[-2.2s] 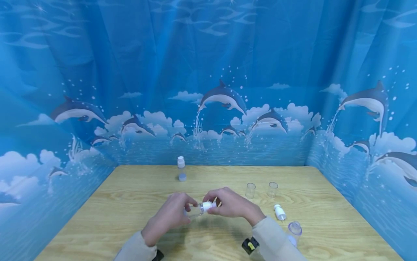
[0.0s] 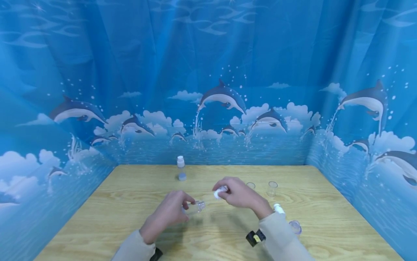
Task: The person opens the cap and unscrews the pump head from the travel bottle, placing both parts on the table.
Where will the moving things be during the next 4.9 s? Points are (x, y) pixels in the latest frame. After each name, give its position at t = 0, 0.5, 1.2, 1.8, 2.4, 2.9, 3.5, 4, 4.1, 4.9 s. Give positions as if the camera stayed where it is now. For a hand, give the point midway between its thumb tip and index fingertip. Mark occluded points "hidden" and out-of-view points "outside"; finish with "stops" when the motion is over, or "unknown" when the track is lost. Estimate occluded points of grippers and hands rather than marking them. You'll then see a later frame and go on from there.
white pump head: (220, 192) (227, 189) (244, 192) (252, 198) (256, 203) (256, 207) stops
right hand: (215, 193) (222, 191) (239, 192) (247, 199) (251, 202) stops

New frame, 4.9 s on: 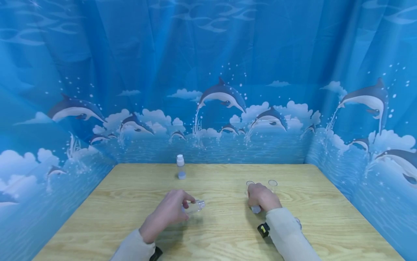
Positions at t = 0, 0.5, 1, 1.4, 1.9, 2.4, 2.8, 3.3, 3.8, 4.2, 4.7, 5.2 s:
clear travel bottle body: (194, 207) (194, 208) (194, 208) (194, 208) (195, 208) (194, 207) (194, 208) (195, 207) (195, 207) (196, 207) (204, 207) (232, 212)
left hand: (191, 212) (191, 212) (191, 212) (191, 213) (191, 213) (191, 213) (191, 213) (191, 213) (191, 213) (192, 212) (204, 212) (231, 217)
right hand: (253, 202) (253, 205) (252, 204) (252, 205) (252, 205) (252, 205) (252, 205) (252, 205) (252, 203) (247, 197) (246, 183) (259, 178)

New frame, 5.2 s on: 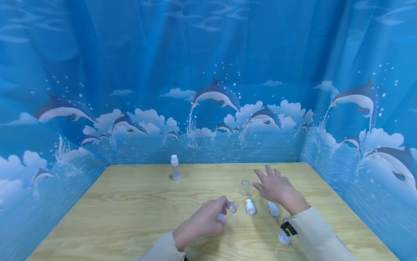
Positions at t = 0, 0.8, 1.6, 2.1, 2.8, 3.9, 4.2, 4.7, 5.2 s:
clear travel bottle body: (227, 212) (253, 221) (258, 225) (258, 225) (255, 230) (255, 230) (255, 230) hidden hidden
left hand: (226, 217) (254, 226) (259, 231) (259, 231) (232, 214) (177, 188) (172, 185) (173, 175) (178, 174)

